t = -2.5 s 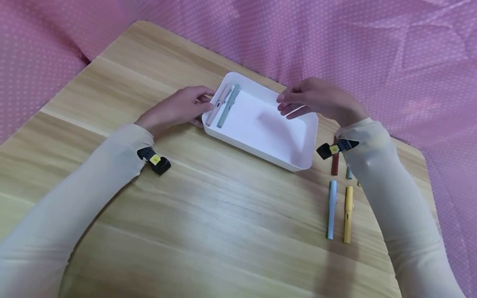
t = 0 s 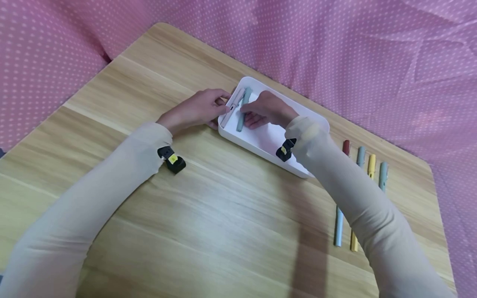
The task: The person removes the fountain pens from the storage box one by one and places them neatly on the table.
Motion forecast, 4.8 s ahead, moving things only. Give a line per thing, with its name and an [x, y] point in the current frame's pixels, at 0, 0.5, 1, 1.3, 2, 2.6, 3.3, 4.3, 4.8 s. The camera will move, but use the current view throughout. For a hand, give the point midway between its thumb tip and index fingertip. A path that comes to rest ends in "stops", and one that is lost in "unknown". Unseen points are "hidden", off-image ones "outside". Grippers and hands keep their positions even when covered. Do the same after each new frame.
gray-green fountain pen: [244, 109] [248, 108] [249, 102] [253, 100] [265, 100] [294, 96] [311, 103] [326, 111] [359, 130]
right hand: [239, 114] [244, 113] [246, 107] [249, 106] [260, 106] [287, 101] [305, 107] [319, 116] [350, 135]

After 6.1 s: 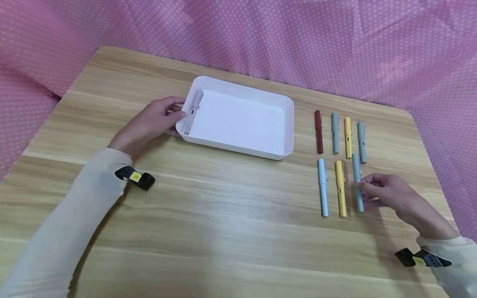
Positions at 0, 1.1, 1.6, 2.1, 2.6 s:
right hand: [353, 186] [349, 195] [352, 194] [388, 174] [389, 150]

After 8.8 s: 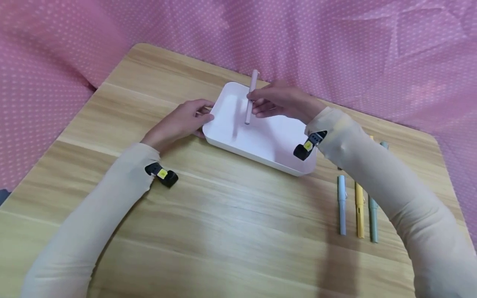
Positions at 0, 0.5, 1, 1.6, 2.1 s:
pale pink fountain pen: [251, 97] [280, 96] [314, 111] [365, 147] [391, 180]
right hand: [245, 101] [274, 99] [308, 114] [360, 149] [385, 183]

